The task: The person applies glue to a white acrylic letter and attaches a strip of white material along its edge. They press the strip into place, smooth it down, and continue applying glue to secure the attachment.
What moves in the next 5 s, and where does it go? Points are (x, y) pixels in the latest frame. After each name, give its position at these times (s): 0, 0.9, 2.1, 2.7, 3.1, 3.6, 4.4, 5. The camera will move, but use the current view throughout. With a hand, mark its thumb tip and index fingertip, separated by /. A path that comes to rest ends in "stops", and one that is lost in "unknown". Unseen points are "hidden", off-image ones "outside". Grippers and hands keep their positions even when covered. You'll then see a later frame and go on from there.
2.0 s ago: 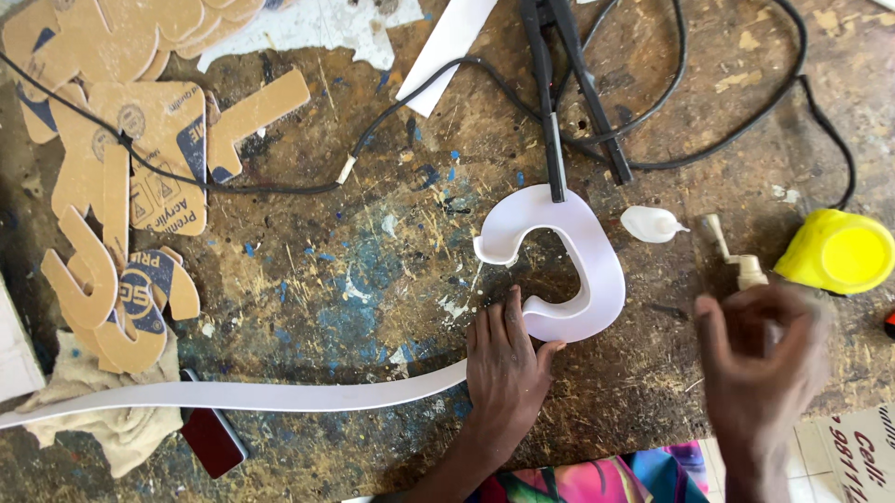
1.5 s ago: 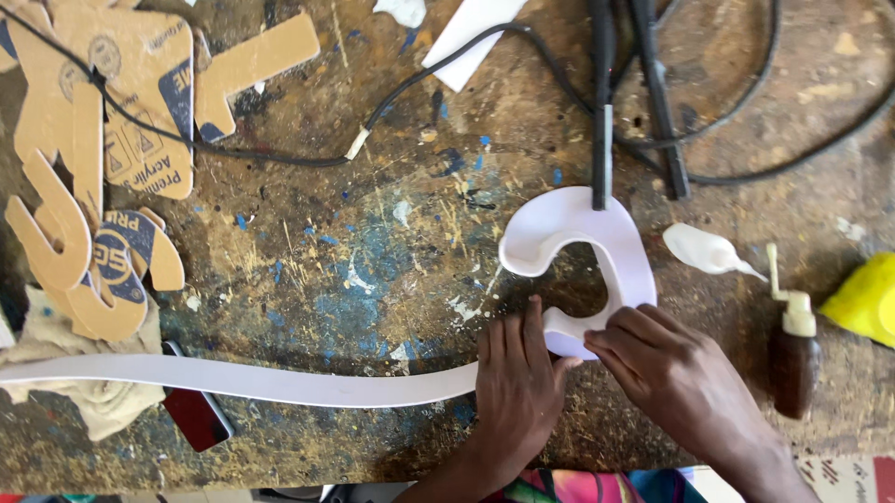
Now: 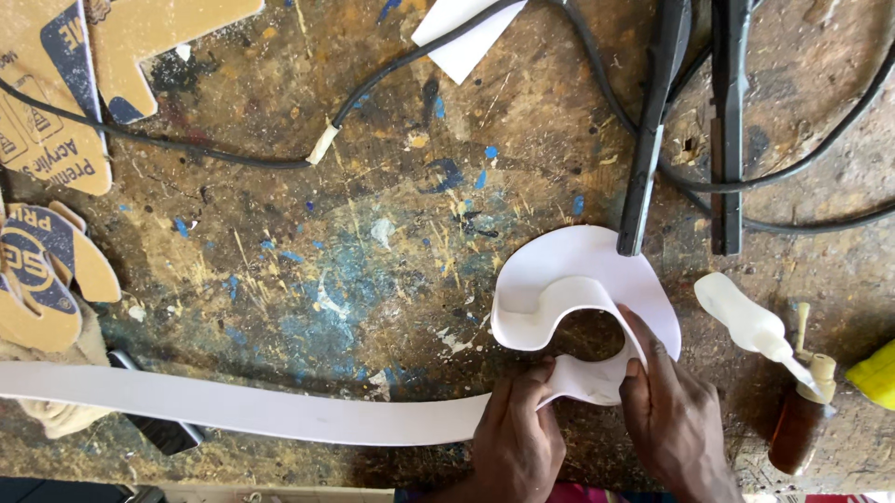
white C-shaped acrylic letter: (647, 293) (650, 291) (653, 312) (659, 317) (653, 310) (659, 324) (650, 334) (669, 326)
long white plastic strip: (294, 415) (302, 407) (271, 480) (262, 469) (265, 452) (261, 461) (264, 464) (248, 470)
left hand: (547, 384)/(551, 381) (537, 386)/(536, 415) (544, 397)/(543, 424) (537, 400)/(528, 383) (522, 403)/(525, 382) (529, 414)/(530, 384) (510, 395)/(514, 380) (510, 380)/(510, 357)
right hand: (639, 366)/(628, 308) (642, 371)/(639, 320) (558, 400)/(632, 315) (561, 406)/(646, 328) (562, 407)/(643, 324) (562, 400)/(646, 359) (626, 404)/(646, 392) (671, 401)/(632, 387)

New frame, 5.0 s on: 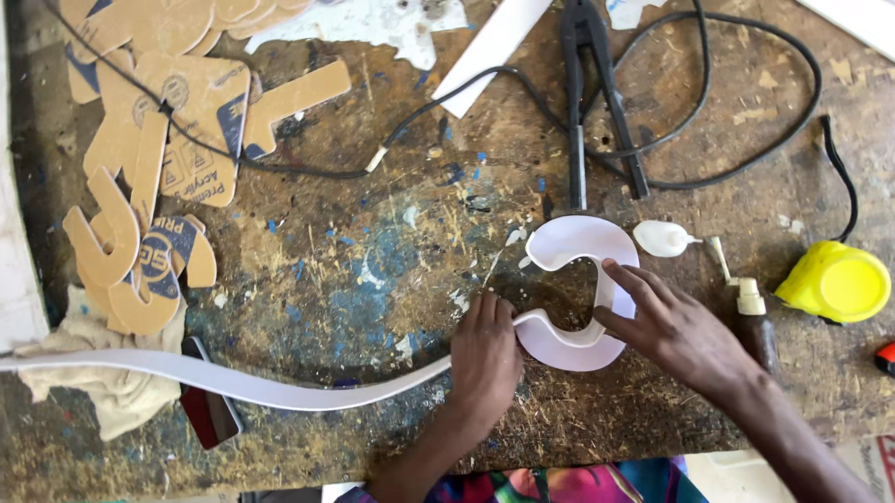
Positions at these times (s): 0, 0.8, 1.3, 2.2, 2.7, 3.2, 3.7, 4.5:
white C-shaped acrylic letter: (620, 265) (627, 274) (629, 318) (629, 305) (630, 304) (630, 304) (628, 299) (624, 310)
long white plastic strip: (294, 398) (337, 334) (369, 286) (384, 270) (394, 267) (400, 268) (393, 273) (286, 297)
left hand: (509, 338)/(506, 312) (504, 312)/(510, 291) (504, 299)/(511, 292) (504, 303)/(521, 293) (520, 300)/(523, 293) (514, 305)/(524, 294) (516, 308)/(525, 299) (495, 302)/(479, 281)
right hand: (639, 336)/(599, 312) (622, 338)/(598, 321) (570, 383)/(563, 365) (536, 349)/(546, 304) (539, 340)/(543, 306) (532, 333)/(542, 303) (533, 337)/(540, 302) (517, 321)/(522, 286)

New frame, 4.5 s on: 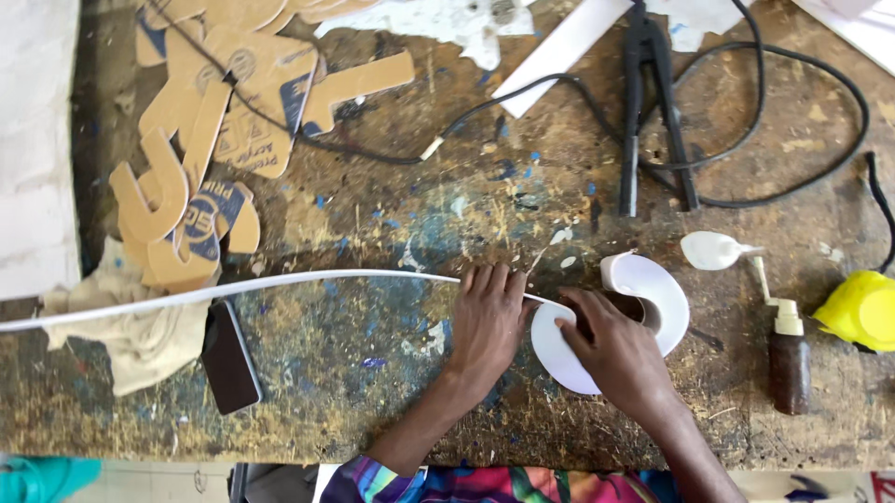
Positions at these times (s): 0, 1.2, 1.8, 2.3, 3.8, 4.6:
white C-shaped acrylic letter: (666, 321) (655, 384) (657, 376) (647, 379) (654, 355) (652, 359)
long white plastic strip: (329, 274) (392, 251) (450, 233) (455, 235) (343, 234) (348, 234)
left hand: (532, 302)/(518, 281) (560, 273)/(573, 272) (557, 282)/(573, 283) (545, 301)/(570, 294) (562, 278)/(560, 292) (548, 292)/(559, 291)
right hand: (556, 321)/(562, 289) (547, 356)/(589, 310) (570, 358)/(580, 315) (562, 363)/(574, 318) (554, 356)/(574, 312) (549, 359)/(571, 313)

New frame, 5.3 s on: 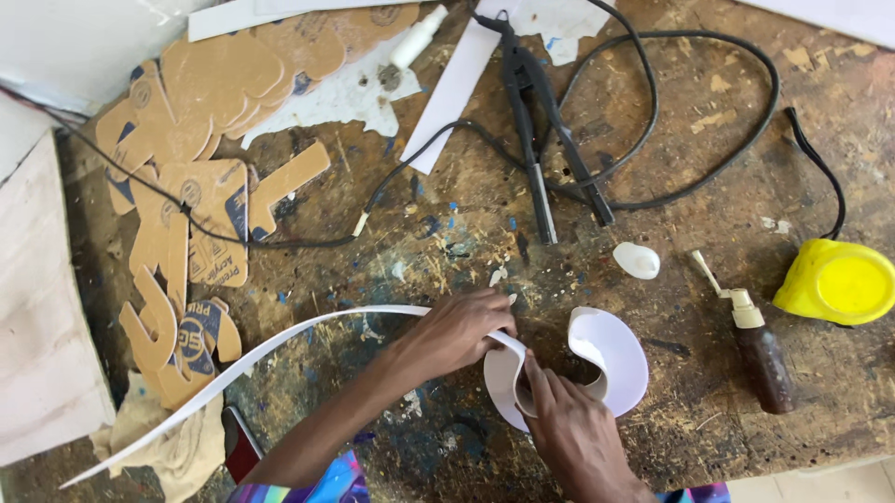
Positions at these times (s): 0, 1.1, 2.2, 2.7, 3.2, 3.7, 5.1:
white C-shaped acrylic letter: (620, 388) (627, 378) (568, 402) (620, 354) (622, 358) (621, 358) (592, 398)
long white plastic strip: (343, 313) (360, 310) (290, 338) (290, 339) (296, 336) (294, 336) (308, 339)
small white glue bottle: (636, 260) (636, 260) (596, 390) (544, 388) (537, 394) (543, 402) (664, 271)
left hand: (486, 338)/(506, 336) (488, 333)/(507, 327) (506, 334)/(510, 314) (498, 326)/(504, 317) (497, 326)/(509, 310) (496, 331)/(509, 308) (489, 335)/(502, 324)
right hand: (525, 408)/(530, 351) (545, 400)/(531, 356) (555, 416)/(595, 382) (511, 395)/(521, 380) (503, 398)/(514, 385) (510, 407)/(521, 391) (633, 375)/(648, 340)

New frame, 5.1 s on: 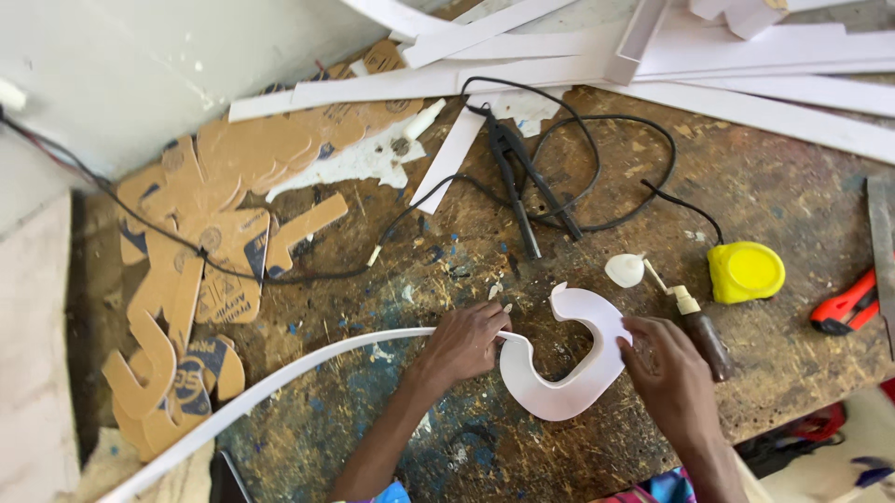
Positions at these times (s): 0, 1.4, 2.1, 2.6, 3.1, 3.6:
white C-shaped acrylic letter: (587, 381) (578, 270) (614, 195) (640, 240) (628, 265) (598, 273)
long white plastic strip: (329, 352) (418, 310) (476, 294) (494, 307) (482, 335) (357, 376)
left hand: (493, 343)/(503, 332) (375, 320)/(401, 299) (483, 309)/(485, 305) (500, 314)/(511, 325) (489, 368)/(471, 357) (485, 367)/(488, 314)
right hand: (618, 349)/(624, 322) (568, 359)/(612, 263) (624, 287)/(598, 233) (686, 299)/(688, 244) (685, 281)/(630, 279) (641, 271)/(601, 276)

